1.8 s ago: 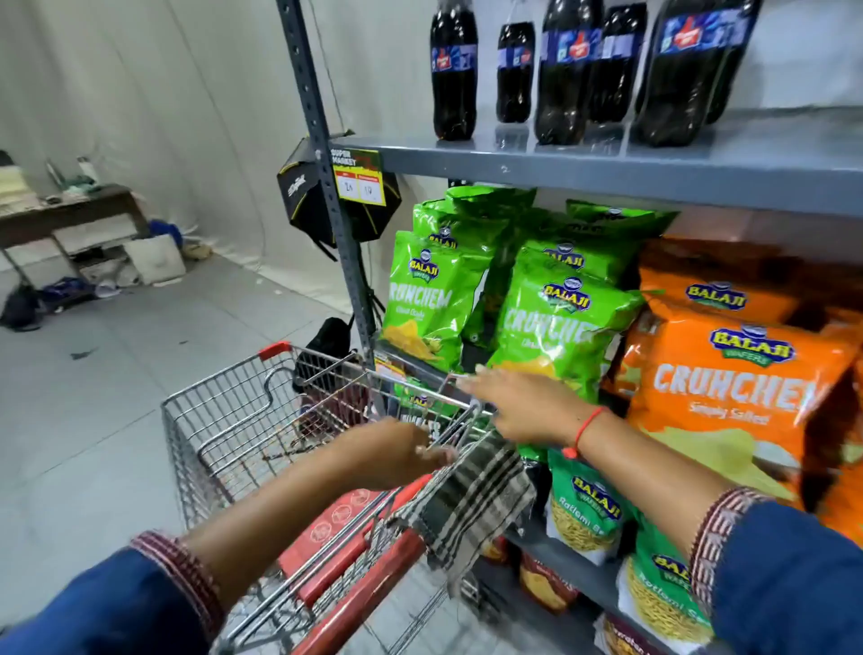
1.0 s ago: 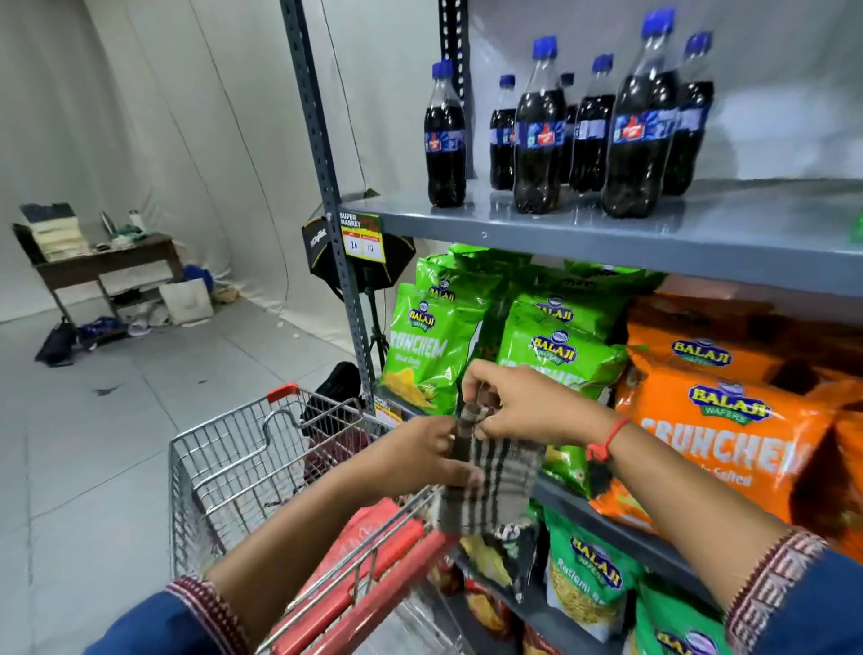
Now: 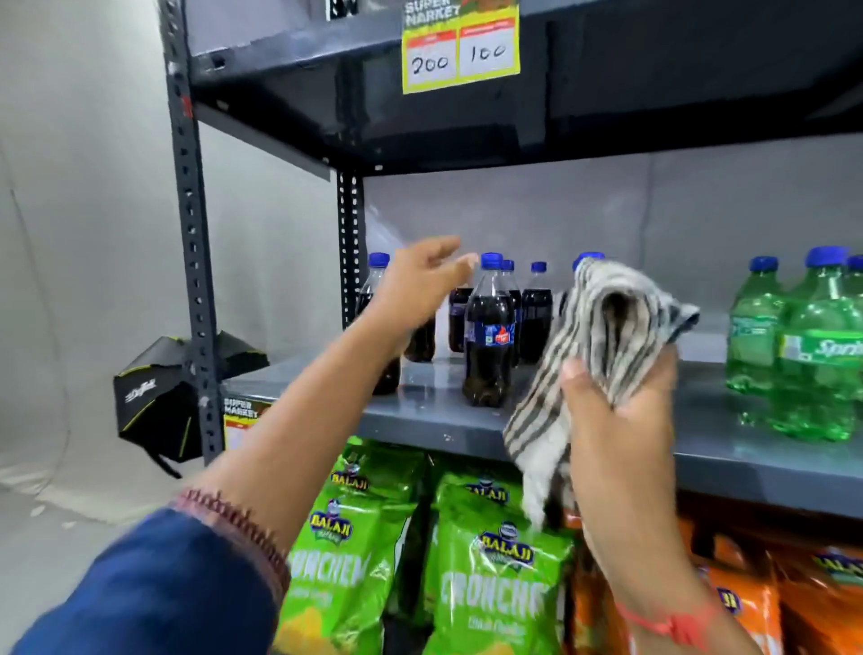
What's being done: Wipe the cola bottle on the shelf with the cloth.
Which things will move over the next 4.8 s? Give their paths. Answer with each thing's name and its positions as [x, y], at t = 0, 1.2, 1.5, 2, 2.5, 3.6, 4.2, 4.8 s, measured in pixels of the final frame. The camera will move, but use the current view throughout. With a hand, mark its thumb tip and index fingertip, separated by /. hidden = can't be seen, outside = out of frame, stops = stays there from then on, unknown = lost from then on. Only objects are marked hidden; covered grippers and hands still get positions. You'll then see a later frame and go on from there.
black and white checked cloth: [600, 358] [489, 352] [490, 357] [487, 356] [484, 344] [575, 340] [575, 356] [593, 370]
left hand: [474, 260]/[457, 240] [495, 250]/[508, 259] [496, 252]/[507, 261] [495, 250]/[507, 260] [496, 252]/[508, 260] [609, 253]/[612, 267] stops
right hand: [562, 360]/[619, 305] [466, 341]/[470, 273] [473, 334]/[480, 271] [473, 344]/[490, 273] [461, 365]/[522, 296] [571, 354]/[617, 283] [582, 346]/[581, 289] [562, 385]/[545, 336]

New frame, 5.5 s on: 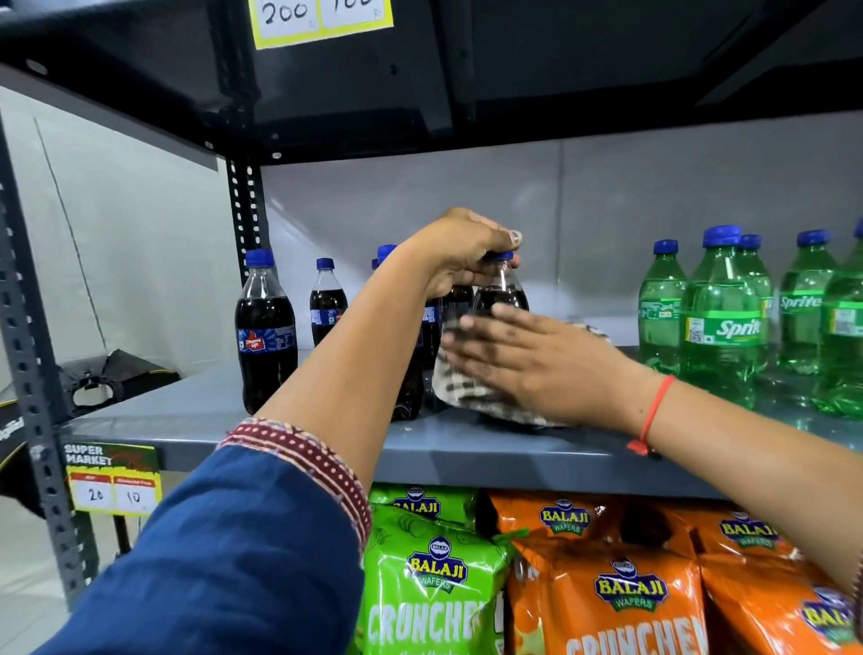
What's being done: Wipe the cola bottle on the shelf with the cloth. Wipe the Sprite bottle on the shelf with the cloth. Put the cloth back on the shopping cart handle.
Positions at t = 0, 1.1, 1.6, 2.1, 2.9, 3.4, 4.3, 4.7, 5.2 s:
black and white checked cloth: [502, 378] [485, 370] [572, 394] [746, 349] [778, 381] outside outside outside outside
left hand: [519, 239]/[520, 248] [518, 239]/[521, 246] [519, 234]/[523, 246] [768, 194]/[729, 233] [745, 220]/[735, 241] [806, 176]/[734, 249] outside outside outside
right hand: [494, 368]/[460, 336] [488, 413]/[469, 339] [581, 428]/[535, 408] [753, 386]/[707, 349] [779, 407]/[710, 399] outside/[837, 340] [562, 558]/[561, 567] outside outside

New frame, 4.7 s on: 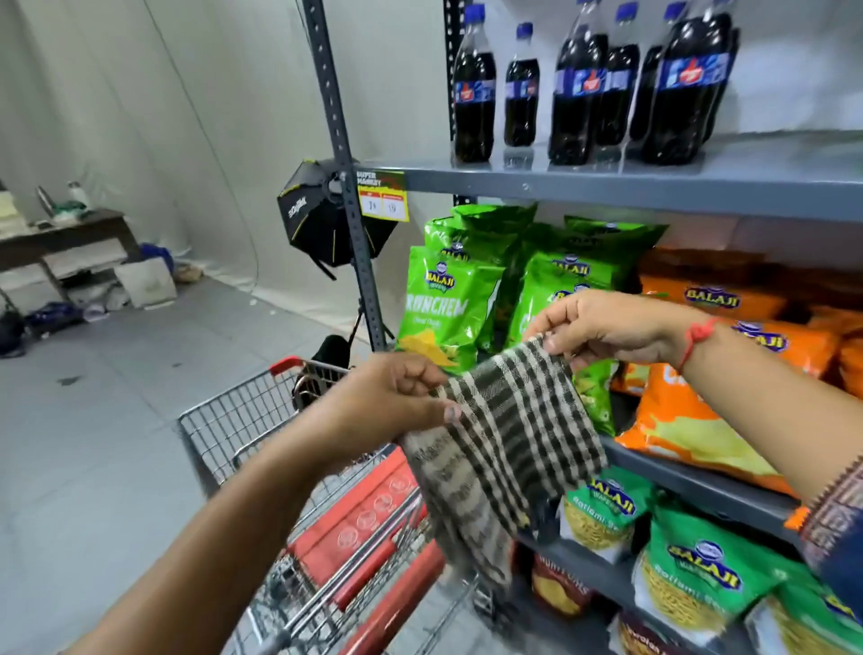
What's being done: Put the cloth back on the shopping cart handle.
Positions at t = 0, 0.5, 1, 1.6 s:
black and white checked cloth: [499, 452] [494, 502] [510, 493] [498, 497]
left hand: [461, 416]/[453, 405] [434, 483]/[437, 483] [488, 524]/[459, 521] [485, 524]/[456, 505]
right hand: [542, 356]/[529, 348] [495, 421]/[481, 430] [494, 414]/[482, 419] [521, 465]/[488, 456]

